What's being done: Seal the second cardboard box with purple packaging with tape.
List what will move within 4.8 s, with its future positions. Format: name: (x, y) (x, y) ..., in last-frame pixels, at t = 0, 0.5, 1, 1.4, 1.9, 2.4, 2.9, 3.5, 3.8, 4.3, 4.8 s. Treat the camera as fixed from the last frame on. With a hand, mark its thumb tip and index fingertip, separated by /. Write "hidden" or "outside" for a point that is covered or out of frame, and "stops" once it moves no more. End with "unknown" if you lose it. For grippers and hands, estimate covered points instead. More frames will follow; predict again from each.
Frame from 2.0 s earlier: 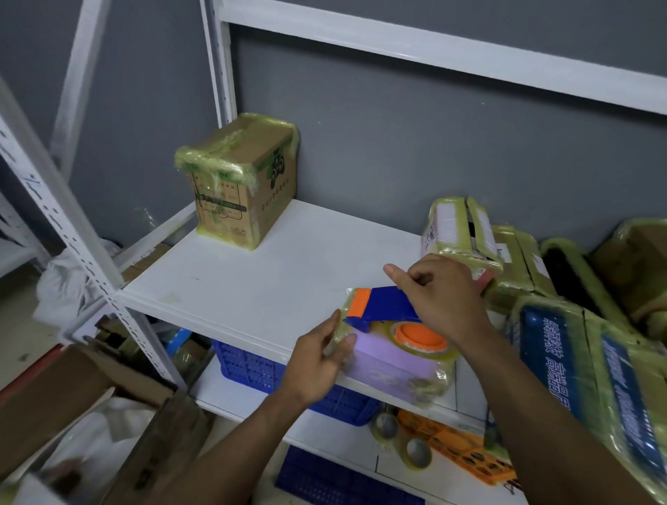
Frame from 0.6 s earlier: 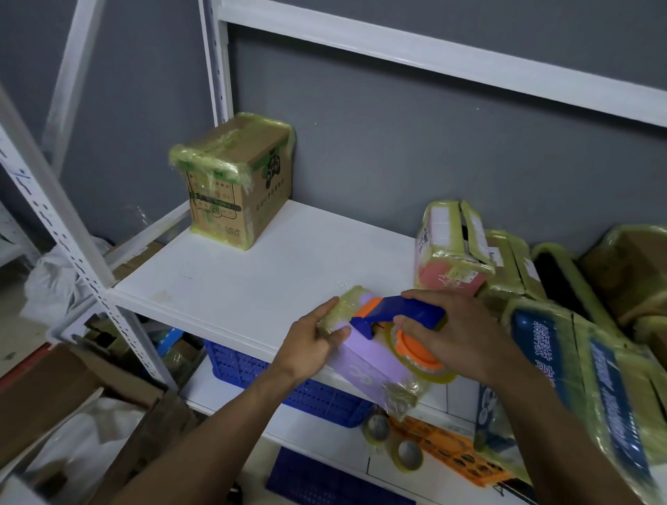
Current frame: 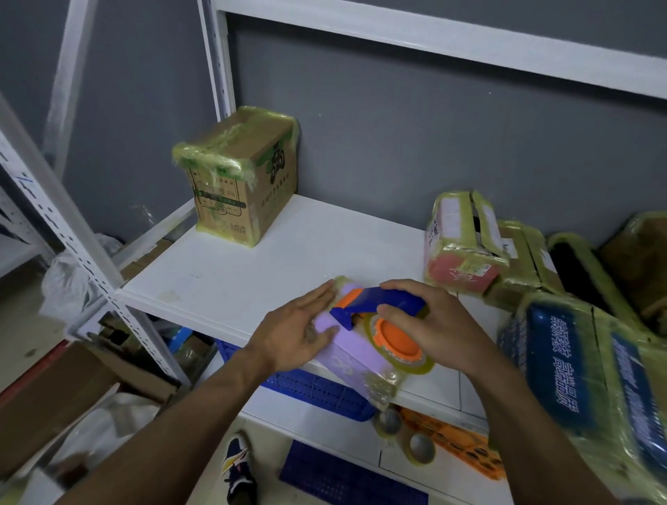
small purple cardboard box: (356, 342) (360, 336) (346, 328) (336, 316) (335, 316) (334, 312) (328, 309) (337, 310) (344, 310) (341, 306) (343, 304)
blue and orange tape dispenser: (388, 317) (412, 314) (398, 322) (379, 312) (383, 312) (395, 328) (391, 329) (410, 355) (412, 362) (408, 364) (412, 376)
left hand: (339, 327)/(339, 286) (344, 351)/(338, 286) (330, 344)/(331, 278) (325, 346)/(335, 275) (331, 341)/(332, 277) (334, 339)/(335, 274) (341, 348)/(338, 284) (338, 345)/(343, 283) (342, 358)/(348, 280) (356, 350)/(364, 299) (351, 349)/(364, 298)
right hand: (383, 307)/(380, 288) (408, 306)/(409, 281) (393, 313)/(392, 289) (379, 299)/(378, 275) (380, 306)/(388, 278) (394, 322)/(400, 299) (389, 332)/(395, 303) (407, 361)/(415, 326) (409, 374)/(420, 334) (399, 378)/(412, 333) (400, 378)/(417, 345)

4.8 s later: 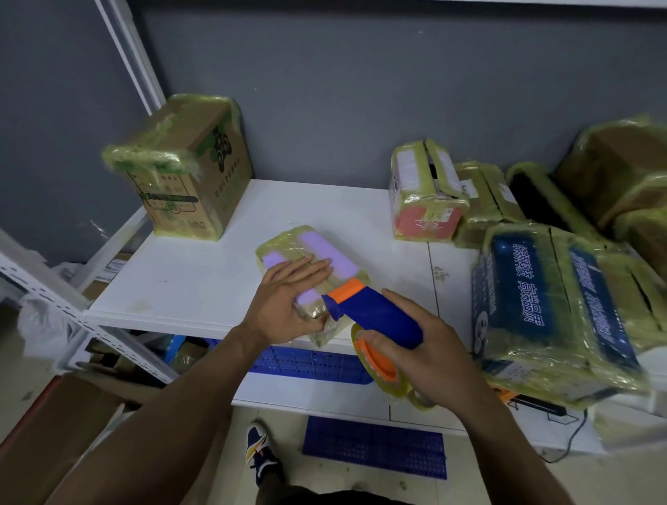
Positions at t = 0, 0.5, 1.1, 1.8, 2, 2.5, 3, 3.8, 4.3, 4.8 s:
blue and orange tape dispenser: (378, 327) (381, 338) (373, 339) (398, 370) (390, 374) (376, 356) (387, 375) (368, 350) (367, 350) (374, 357)
left hand: (327, 318)/(330, 266) (329, 319)/(332, 267) (327, 319)/(332, 276) (330, 317)/(335, 278) (332, 326)/(336, 282) (345, 305)/(337, 288) (346, 306)/(336, 289) (352, 306)/(340, 287) stops
right hand: (368, 331)/(378, 296) (372, 358)/(380, 314) (357, 342)/(370, 291) (384, 371)/(389, 323) (374, 375)/(381, 327) (361, 361)/(368, 320) (370, 379)/(377, 336) (348, 351)/(358, 338) (348, 355)/(359, 338) (350, 341)/(354, 341)

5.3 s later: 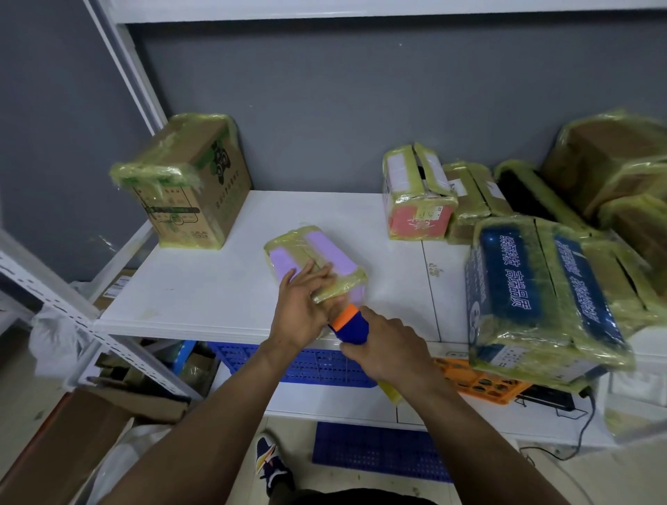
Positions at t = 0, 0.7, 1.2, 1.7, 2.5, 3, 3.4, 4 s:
small purple cardboard box: (315, 271) (307, 260) (310, 266) (331, 262) stops
blue and orange tape dispenser: (362, 339) (383, 301) (406, 303) (399, 323) (387, 345) (369, 328) (371, 309) (343, 283)
left hand: (341, 300)/(335, 276) (317, 261)/(312, 241) (319, 293)/(317, 274) (330, 288)/(335, 265) (344, 313)/(344, 312) (321, 300)/(323, 302) (283, 283)/(284, 286) (270, 282)/(272, 281)
right hand: (342, 345)/(356, 323) (367, 304)/(387, 276) (388, 309)/(401, 323) (384, 340)/(394, 330) (374, 354)/(386, 351) (358, 332)/(384, 341) (358, 315)/(389, 319) (326, 292)/(373, 285)

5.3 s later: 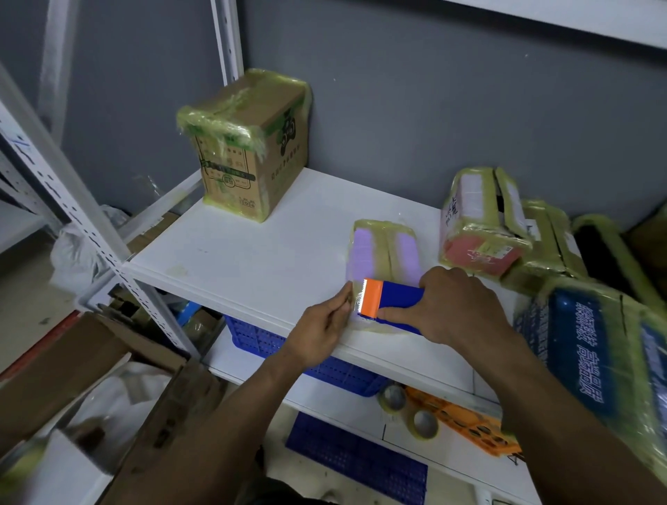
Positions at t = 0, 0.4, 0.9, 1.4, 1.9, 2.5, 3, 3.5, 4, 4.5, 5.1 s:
small purple cardboard box: (382, 271) (385, 272) (390, 271) (388, 280) (384, 286) (377, 282) (379, 286) (377, 284) (365, 286) (362, 286) (354, 282)
blue and orange tape dispenser: (399, 304) (408, 307) (423, 312) (440, 324) (431, 325) (440, 323) (442, 330) (441, 329) (440, 339) (435, 339) (438, 349)
left hand: (347, 306)/(352, 282) (355, 318)/(358, 282) (376, 320)/(377, 281) (372, 332)/(370, 292) (370, 344)/(371, 302) (352, 315)/(355, 298) (374, 333)/(368, 308) (377, 322)/(385, 303) (354, 316)/(363, 304) (367, 327)/(375, 308) (348, 309)/(353, 300)
right hand: (374, 313)/(424, 297) (384, 318)/(432, 304) (401, 322)/(440, 306) (421, 340)/(460, 314) (410, 339)/(449, 319) (420, 339)/(459, 320) (418, 344)/(458, 327) (417, 342)/(455, 328) (417, 352)/(459, 341) (409, 351)/(447, 338) (415, 359)/(452, 354)

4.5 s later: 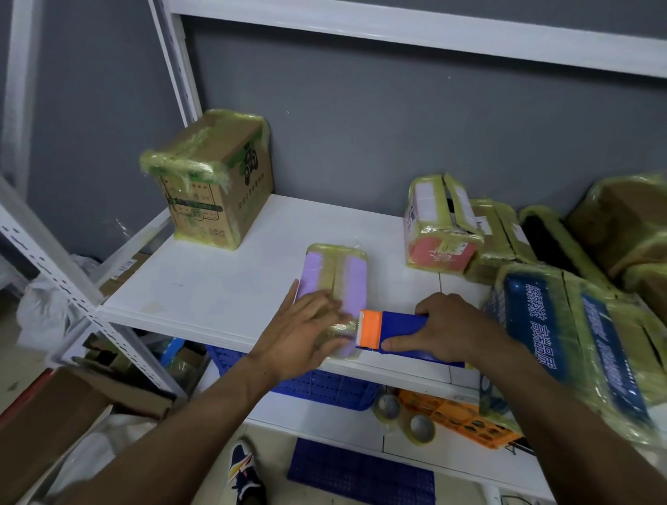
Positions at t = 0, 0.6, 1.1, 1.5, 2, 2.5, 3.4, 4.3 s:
small purple cardboard box: (331, 296) (324, 294) (327, 292) (327, 291) (326, 288) (326, 288) (315, 282) (308, 273)
blue and orange tape dispenser: (401, 334) (404, 343) (403, 347) (421, 350) (399, 344) (380, 337) (389, 316) (417, 319)
left hand: (340, 334)/(346, 315) (320, 319)/(326, 311) (335, 330)/(339, 323) (332, 328)/(337, 317) (349, 335)/(341, 317) (349, 327)/(341, 311) (329, 326)/(333, 300) (373, 293)/(357, 259)
right hand: (378, 348)/(413, 332) (384, 355)/(418, 345) (382, 357)/(419, 352) (400, 359)/(432, 355) (373, 352)/(414, 339) (357, 344)/(399, 337) (375, 311)/(405, 334) (414, 301)/(418, 330)

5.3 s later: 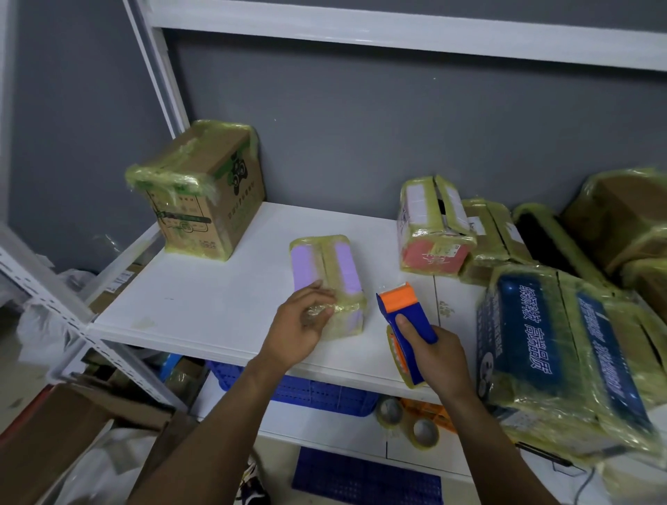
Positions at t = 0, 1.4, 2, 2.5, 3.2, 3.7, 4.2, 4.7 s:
blue and orange tape dispenser: (409, 329) (372, 349) (340, 317) (336, 313) (342, 314) (354, 317) (362, 316) (379, 299)
left hand: (332, 310)/(337, 303) (268, 310)/(273, 312) (265, 311)/(261, 311) (288, 304)/(285, 301) (295, 320)/(291, 304) (313, 328)/(306, 284) (314, 328)/(316, 289) (312, 324)/(317, 282)
right hand: (400, 319)/(408, 345) (362, 359)/(394, 360) (317, 325)/(360, 300) (316, 324)/(355, 293) (318, 324)/(361, 297) (331, 329)/(370, 309) (341, 330)/(379, 312) (362, 313)/(397, 287)

